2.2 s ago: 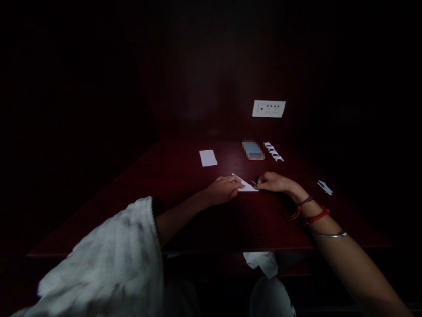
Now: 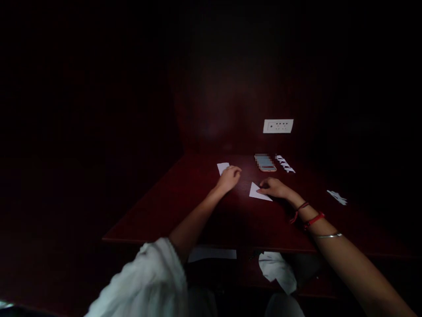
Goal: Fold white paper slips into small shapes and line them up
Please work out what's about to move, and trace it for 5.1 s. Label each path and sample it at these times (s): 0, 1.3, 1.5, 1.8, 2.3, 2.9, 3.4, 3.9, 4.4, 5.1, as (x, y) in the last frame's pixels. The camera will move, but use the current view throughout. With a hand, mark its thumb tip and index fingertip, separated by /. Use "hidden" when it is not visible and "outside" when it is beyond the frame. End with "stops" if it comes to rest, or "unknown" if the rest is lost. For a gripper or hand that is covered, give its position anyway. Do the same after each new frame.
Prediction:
folded white paper slip: (258, 193) (258, 187) (259, 183) (258, 180) (253, 181) (258, 185) (260, 192) (264, 188) (261, 187) (258, 190)
left hand: (236, 176)/(240, 175) (254, 185)/(254, 183) (254, 186)/(255, 179) (253, 182)/(253, 177) (251, 176)/(250, 179) (250, 177)/(248, 174) (252, 186)/(253, 183) (261, 195)/(263, 189) (255, 192)/(260, 189) (253, 188)/(257, 189)
right hand: (259, 192)/(260, 189) (265, 181)/(267, 182) (265, 178)/(268, 180) (266, 177)/(267, 180) (261, 183)/(257, 182) (262, 182)/(261, 174) (262, 185)/(260, 184) (267, 184)/(266, 184) (266, 190)/(263, 186) (266, 187)/(262, 188)

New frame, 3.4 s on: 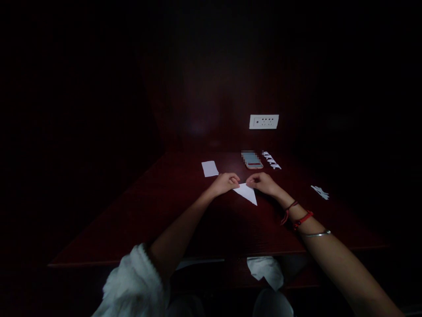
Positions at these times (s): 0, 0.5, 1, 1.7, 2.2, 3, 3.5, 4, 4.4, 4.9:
left hand: (238, 186)/(240, 183) (248, 196)/(250, 189) (242, 192)/(248, 188) (240, 189)/(244, 189) (241, 190)/(242, 188) (242, 191)/(249, 189) (243, 191)/(248, 190) (243, 191)/(248, 190) (240, 192)/(248, 190) (239, 195)/(247, 190)
right hand: (249, 185)/(247, 184) (254, 183)/(254, 183) (254, 189)/(251, 185) (253, 186)/(249, 188) (252, 189)/(249, 192) (253, 190)/(248, 193) (255, 190)/(248, 194) (259, 190)/(250, 194) (257, 187)/(247, 189) (255, 187)/(243, 187)

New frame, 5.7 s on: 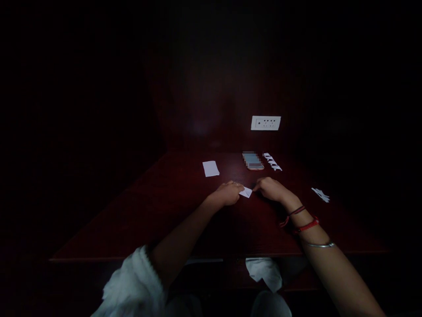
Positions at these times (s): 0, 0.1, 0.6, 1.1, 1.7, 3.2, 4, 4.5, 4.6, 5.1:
folded white paper slip: (246, 192) (246, 192) (244, 191) (244, 191) (246, 190) (241, 181) (242, 181) (238, 180) (240, 181) (243, 187)
left hand: (238, 194)/(246, 190) (238, 193)/(247, 191) (241, 191)/(245, 186) (242, 185)/(243, 186) (243, 183)/(243, 185) (240, 178)/(241, 177) (243, 174)/(244, 176) (234, 170)/(235, 172) (236, 172)/(237, 174) (235, 188)/(233, 188)
right hand: (262, 189)/(253, 190) (259, 187)/(251, 186) (249, 192)/(249, 189) (249, 186)/(247, 186) (249, 185)/(247, 185) (251, 182)/(249, 184) (250, 178)/(248, 179) (249, 180)/(248, 178) (245, 184)/(245, 184) (250, 187)/(248, 182)

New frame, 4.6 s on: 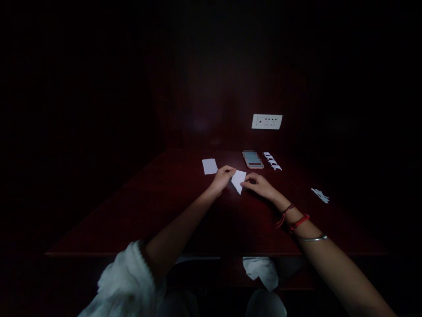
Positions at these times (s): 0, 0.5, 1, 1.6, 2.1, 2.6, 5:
folded white paper slip: (239, 180) (242, 186) stops
left hand: (235, 170)/(236, 172) (233, 186)/(232, 186) (236, 191)/(245, 190) (234, 195)/(243, 193) (235, 198)/(242, 192) (235, 200)/(241, 191) (228, 190)/(237, 191)
right hand: (244, 183)/(245, 183) (250, 186)/(248, 180) (253, 195)/(245, 190) (249, 186)/(251, 190) (249, 186)/(250, 187) (248, 185)/(249, 186) unknown

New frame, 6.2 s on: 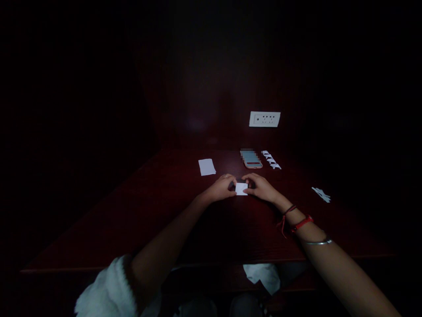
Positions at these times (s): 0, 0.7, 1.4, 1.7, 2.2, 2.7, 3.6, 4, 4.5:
folded white paper slip: (241, 188) (243, 186) (241, 186) (242, 187) (242, 186) (242, 184) (243, 187) (243, 185) (248, 177)
left hand: (236, 194)/(237, 187) (239, 183)/(239, 185) (239, 180)/(239, 182) (240, 180)/(240, 181) (240, 179)/(239, 180) (240, 180)/(240, 181) (242, 183)/(243, 184) (240, 181)/(242, 182) (225, 171)/(226, 173)
right hand: (245, 191)/(243, 182) (245, 181)/(243, 179) (249, 182)/(246, 183) (248, 182)/(247, 184) (248, 183)/(245, 181) (247, 180)/(245, 177) (248, 183)/(245, 184) (249, 180)/(247, 183) (258, 172)/(258, 176)

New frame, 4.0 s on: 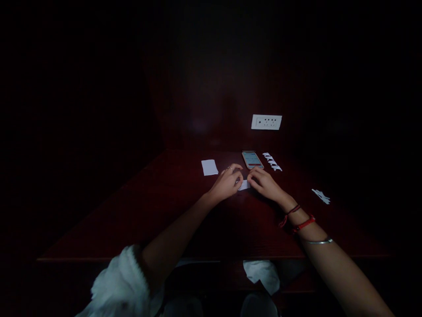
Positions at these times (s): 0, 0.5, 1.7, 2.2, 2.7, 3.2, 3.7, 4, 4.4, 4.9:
folded white paper slip: (244, 185) (250, 178) (245, 185) (245, 187) (253, 178) (248, 190) (247, 193) (247, 193) (255, 199) (253, 196)
left hand: (242, 181)/(243, 182) (227, 171)/(228, 173) (242, 181)/(243, 182) (243, 182)/(244, 183) (233, 178)/(234, 179) (243, 189)/(244, 181) (241, 191)/(241, 186) (243, 188)/(243, 187) (243, 191)/(242, 188) (249, 200)/(244, 184)
right hand: (250, 180)/(248, 183) (259, 173)/(258, 176) (250, 181)/(248, 182) (249, 181)/(247, 183) (258, 173)/(257, 175) (252, 185)/(250, 183) (249, 192)/(248, 190) (250, 188)/(250, 190) (251, 187)/(250, 186) (250, 192)/(251, 193)

